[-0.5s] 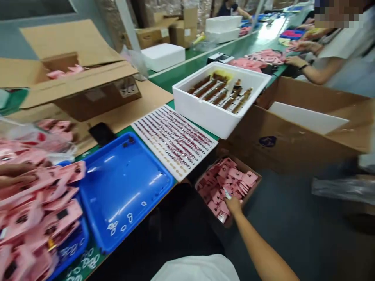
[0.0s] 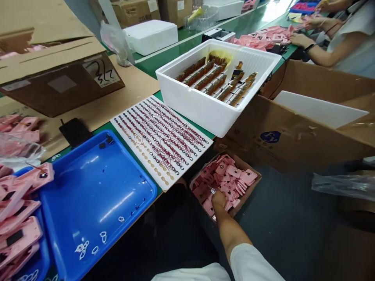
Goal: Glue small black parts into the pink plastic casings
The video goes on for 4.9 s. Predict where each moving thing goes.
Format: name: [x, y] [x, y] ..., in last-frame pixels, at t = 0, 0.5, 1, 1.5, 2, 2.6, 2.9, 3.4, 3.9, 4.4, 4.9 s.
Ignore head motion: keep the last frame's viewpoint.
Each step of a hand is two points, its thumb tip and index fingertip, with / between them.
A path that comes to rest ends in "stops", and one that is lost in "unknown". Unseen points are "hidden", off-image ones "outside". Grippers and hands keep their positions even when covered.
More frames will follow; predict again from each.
pink plastic casing with ribbon cable: hidden [209, 197] outside outside outside outside outside outside outside outside outside
white glue tube: [213, 191] [230, 205] outside outside outside outside outside [70, 175] [99, 150] outside outside
right hand: [211, 189]/[214, 188] [211, 198]/[214, 200] outside outside outside outside outside [53, 184]/[80, 183] [96, 153]/[100, 147] outside outside

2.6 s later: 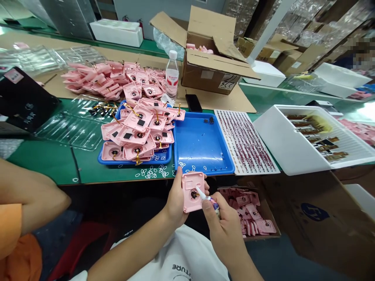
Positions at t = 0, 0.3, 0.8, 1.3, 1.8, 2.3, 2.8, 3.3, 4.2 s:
pink plastic casing with ribbon cable: [193, 192] [192, 188] [186, 174] [172, 175] [171, 173] [158, 163] [133, 102] [144, 103] [144, 103]
white glue tube: [209, 201] [213, 194] [227, 125] [204, 118] [180, 174] [232, 161] [220, 177] [215, 180] [215, 168]
left hand: [181, 165]/[205, 177] [177, 163]/[204, 173] [178, 157]/[195, 159] [166, 156]/[183, 158] [163, 153]/[177, 157] [160, 153]/[161, 160] [141, 100]/[132, 99] [134, 91]/[130, 94] [215, 180]/[209, 200]
right hand: [203, 201]/[206, 215] [207, 193]/[212, 209] [215, 123]/[221, 131] [202, 119]/[205, 117] [178, 170]/[169, 166] [210, 156]/[217, 164] [219, 164]/[208, 170] [213, 164]/[205, 174] [217, 186]/[215, 208]

